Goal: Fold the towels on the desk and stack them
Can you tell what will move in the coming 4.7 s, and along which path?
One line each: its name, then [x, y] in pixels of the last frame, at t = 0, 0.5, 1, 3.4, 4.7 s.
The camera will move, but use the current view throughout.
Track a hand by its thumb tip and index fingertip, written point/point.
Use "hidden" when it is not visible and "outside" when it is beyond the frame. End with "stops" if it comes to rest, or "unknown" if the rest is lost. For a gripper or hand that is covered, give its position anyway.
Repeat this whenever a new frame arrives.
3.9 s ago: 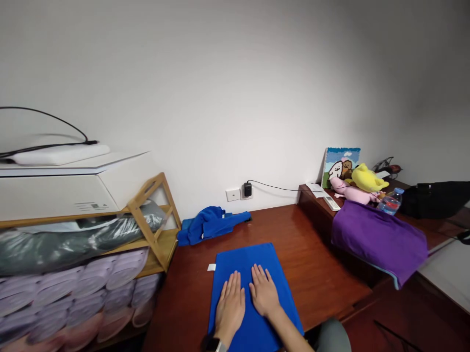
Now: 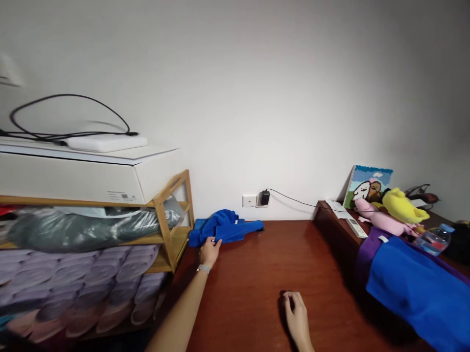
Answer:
blue towel: [227, 228] [237, 220] [270, 279] hidden [260, 318]
left hand: [220, 240]/[218, 239] [241, 198]/[239, 199] [266, 223]/[256, 227] unknown
right hand: [287, 295]/[282, 297] [288, 292]/[284, 296] [264, 281]/[266, 274] unknown

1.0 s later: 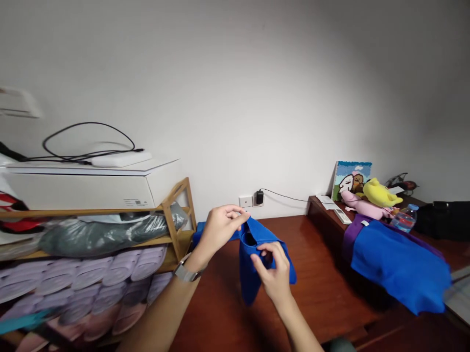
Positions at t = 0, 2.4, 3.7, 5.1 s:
blue towel: [258, 254] hidden [260, 295] [260, 297]

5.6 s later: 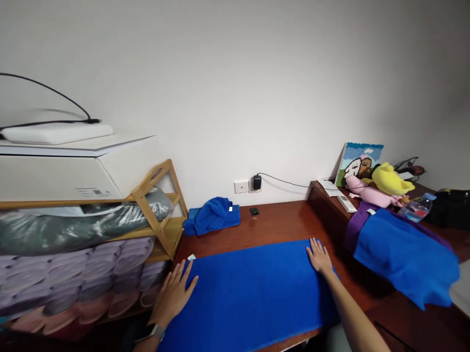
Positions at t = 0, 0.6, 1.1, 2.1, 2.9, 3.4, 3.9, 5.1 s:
left hand: [195, 278]/[190, 262] [198, 274]/[196, 259] [199, 275]/[195, 259] [197, 275]/[195, 259] [198, 274]/[196, 259] [200, 315]/[200, 291] [175, 330]/[181, 307] [197, 283]/[193, 265]
right hand: [305, 249]/[308, 239] [251, 260]/[251, 246] [274, 252]/[276, 241] [210, 274]/[215, 258] [304, 248]/[307, 238] [267, 294]/[267, 274] [315, 280]/[317, 267] [294, 252]/[295, 242]

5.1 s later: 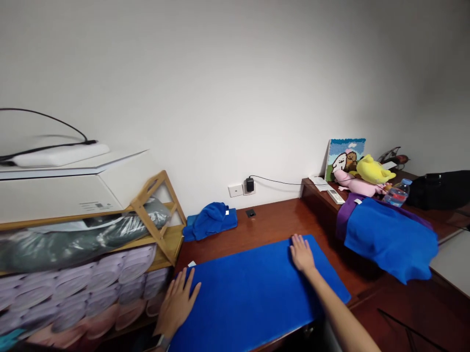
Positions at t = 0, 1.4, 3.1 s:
left hand: [199, 284]/[194, 268] [229, 275]/[231, 261] unknown
right hand: [289, 247]/[290, 237] [237, 276]/[236, 261] [304, 270]/[306, 258]

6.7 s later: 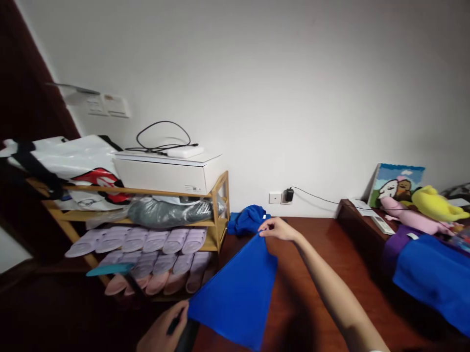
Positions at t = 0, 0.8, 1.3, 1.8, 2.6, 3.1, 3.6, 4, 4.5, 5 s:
blue towel: [239, 293] [312, 295] [295, 291] [296, 287] stops
left hand: [181, 315]/[188, 307] [261, 229]/[259, 228] [264, 243]/[267, 245] [265, 245]/[269, 242] [281, 253]/[280, 244] [275, 279]/[273, 264] [280, 296]/[279, 277] [290, 317]/[290, 294] [295, 311]/[296, 290] [280, 303]/[279, 281]
right hand: [258, 235]/[258, 233] [342, 239]/[336, 237] [313, 246]/[309, 246] [312, 245]/[309, 243] [306, 249]/[307, 240] [309, 263]/[309, 252] [314, 283]/[313, 269] [306, 309]/[304, 289] [300, 297]/[300, 279] [313, 285]/[315, 271]

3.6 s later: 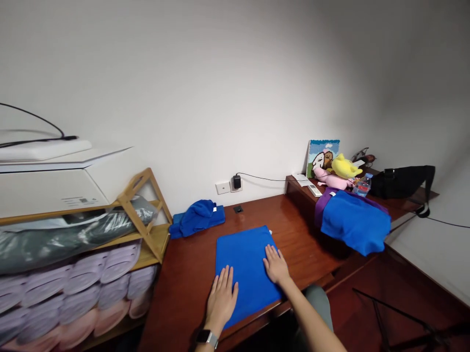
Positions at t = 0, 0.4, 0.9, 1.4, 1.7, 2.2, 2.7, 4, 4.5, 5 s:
left hand: [234, 285]/[233, 267] [244, 298]/[244, 279] [249, 291]/[249, 273] [234, 291]/[231, 271] [238, 249]/[236, 240] [238, 250]/[233, 239] [226, 275]/[224, 261] [228, 245]/[224, 236] [240, 267]/[238, 255] [247, 279]/[247, 264]
right hand: [264, 259]/[265, 247] [258, 285]/[256, 268] [252, 277]/[252, 262] [264, 262]/[266, 249] [242, 244]/[242, 235] [257, 236]/[260, 227] [268, 256]/[270, 245] [257, 235]/[260, 227] [255, 257]/[255, 245] [253, 268]/[252, 255]

